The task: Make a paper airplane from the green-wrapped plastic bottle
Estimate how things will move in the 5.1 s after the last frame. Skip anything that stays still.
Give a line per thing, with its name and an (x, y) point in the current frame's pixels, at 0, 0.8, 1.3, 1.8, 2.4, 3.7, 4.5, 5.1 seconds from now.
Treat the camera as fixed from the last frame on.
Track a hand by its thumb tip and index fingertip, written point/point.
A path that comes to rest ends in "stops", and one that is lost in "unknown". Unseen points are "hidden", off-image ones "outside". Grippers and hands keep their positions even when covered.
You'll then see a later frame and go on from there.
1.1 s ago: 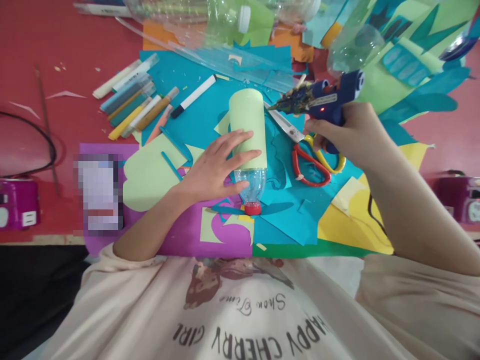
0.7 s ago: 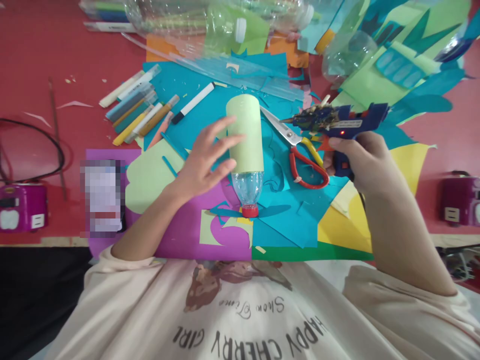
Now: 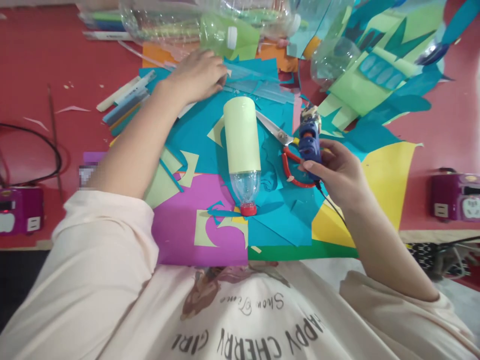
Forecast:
dark blue hot glue gun: (310, 142) (337, 151) (308, 164) (307, 165) (305, 165) (295, 162) (296, 162) (291, 165)
translucent hot glue stick: hidden (180, 153) (188, 171) (187, 172) (187, 172) (203, 181) (200, 182) (192, 185)
left hand: (218, 94)/(220, 86) (230, 142)/(230, 143) (233, 164)/(235, 161) (231, 165)/(235, 163) (231, 166)/(236, 165) (246, 173)/(246, 172) (247, 174)/(244, 174) (250, 176)/(247, 177)
right hand: (299, 162)/(308, 145) (320, 171)/(313, 166) (316, 170)/(303, 191) (314, 173)/(309, 193) (312, 173)/(311, 194) (275, 182)/(295, 178) (270, 181)/(295, 180) (263, 186)/(289, 185)

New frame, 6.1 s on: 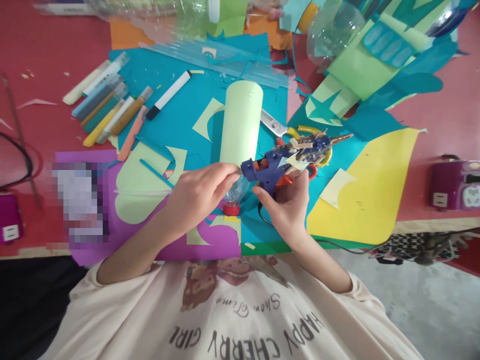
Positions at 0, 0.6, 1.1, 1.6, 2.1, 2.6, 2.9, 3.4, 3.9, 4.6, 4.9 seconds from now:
dark blue hot glue gun: (282, 162) (281, 162) (281, 161) (279, 161) (278, 161) (278, 161) (278, 160) (279, 160) (290, 151) (476, 81) (383, 96)
green-wrapped plastic bottle with red cap: (240, 141) (240, 141) (240, 141) (240, 141) (240, 141) (240, 141) (240, 141) (240, 141) (240, 141) (237, 148) (232, 148)
translucent hot glue stick: (175, 188) (173, 190) (173, 190) (173, 188) (173, 188) (173, 189) (174, 190) (174, 191) (184, 195) (349, 141) outside
left hand: (240, 176)/(236, 177) (231, 177)/(231, 172) (230, 175)/(231, 175) (230, 175)/(233, 176) (229, 174)/(232, 174) (227, 175)/(233, 176) (230, 175)/(231, 173) (229, 175)/(233, 173) (238, 185)/(241, 172) (232, 173)/(244, 152) (232, 188)/(241, 153)
right hand: (251, 187)/(280, 183) (252, 186)/(281, 182) (253, 185)/(282, 184) (253, 186)/(280, 183) (251, 186)/(279, 183) (252, 186)/(278, 183) (251, 186)/(277, 182) (250, 186)/(276, 180) (262, 183)/(286, 171) (439, 95)/(407, 85) (372, 118)/(342, 125)

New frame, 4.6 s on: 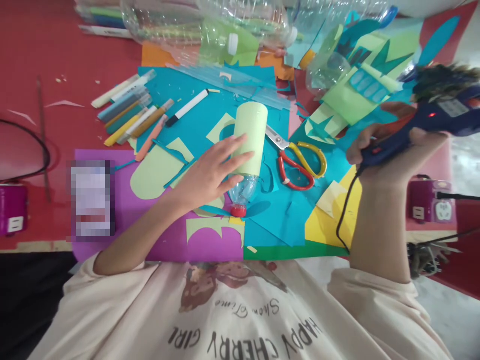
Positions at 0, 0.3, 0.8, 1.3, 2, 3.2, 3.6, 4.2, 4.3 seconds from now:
dark blue hot glue gun: (431, 118) (365, 123) (301, 111) (289, 113) (292, 109) (299, 109) (383, 162) (374, 181) (373, 183)
green-wrapped plastic bottle with red cap: (247, 156) (242, 156) (238, 154) stops
translucent hot glue stick: (376, 144) (439, 127) (373, 101) (353, 100) (359, 100) (365, 92) (436, 189) (439, 194) (439, 194)
left hand: (242, 177)/(253, 160) (240, 192)/(251, 160) (242, 203)/(246, 160) (242, 203)/(244, 161) (240, 203)/(244, 160) stops
right hand: (407, 126)/(385, 116) (360, 138)/(337, 143) (297, 130)/(290, 143) (286, 129)/(281, 144) (290, 126)/(287, 140) (295, 127)/(292, 141) (378, 167)/(371, 173) unknown

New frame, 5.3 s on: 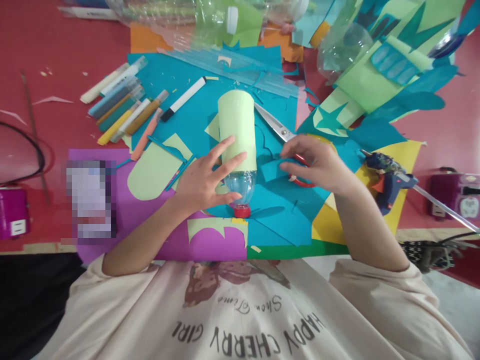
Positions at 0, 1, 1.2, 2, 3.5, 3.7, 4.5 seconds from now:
green-wrapped plastic bottle with red cap: (239, 149) (251, 165) stops
teal paper tail fin: (273, 168) (267, 109) (264, 108) (266, 110) stops
left hand: (242, 203)/(248, 155) (254, 213)/(261, 173) (254, 212)/(262, 173) (252, 212)/(261, 173) (249, 207)/(256, 172) stops
right hand: (277, 168)/(280, 163) (273, 92)/(271, 94) (268, 93)/(264, 96) (262, 80)/(259, 81) (280, 125)/(288, 104) (280, 122)/(290, 112) (288, 116)/(285, 104)

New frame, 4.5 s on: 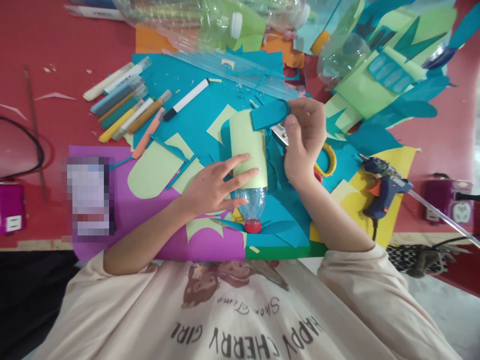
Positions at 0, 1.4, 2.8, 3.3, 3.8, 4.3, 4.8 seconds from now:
teal paper tail fin: (270, 114) (270, 112) (264, 112) (246, 112) (243, 112) (237, 116) (241, 113)
left hand: (250, 206)/(257, 172) (246, 183)/(255, 145) (244, 158)/(254, 126) (243, 158)/(248, 123) (242, 159)/(246, 124) (243, 157)/(244, 127) (243, 157)/(248, 126)
right hand: (290, 119)/(286, 107) (255, 151)/(267, 108) (252, 151)/(252, 126) (249, 153)/(247, 129) (250, 157)/(244, 129) (250, 156)/(243, 125) (248, 155)/(242, 124)

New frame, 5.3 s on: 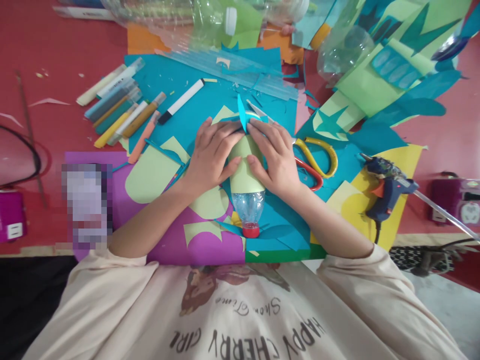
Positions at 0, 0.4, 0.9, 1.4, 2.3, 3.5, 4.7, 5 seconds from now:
teal paper tail fin: (243, 114) (244, 114) (244, 114) (241, 114) (263, 117) (240, 114) (247, 117) (257, 113)
right hand: (246, 158)/(239, 128) (246, 157)/(238, 128) (246, 157)/(238, 129) (244, 158)/(240, 128) (247, 158)/(242, 136) (245, 158)/(243, 121) (246, 155)/(244, 118) (249, 155)/(246, 124)

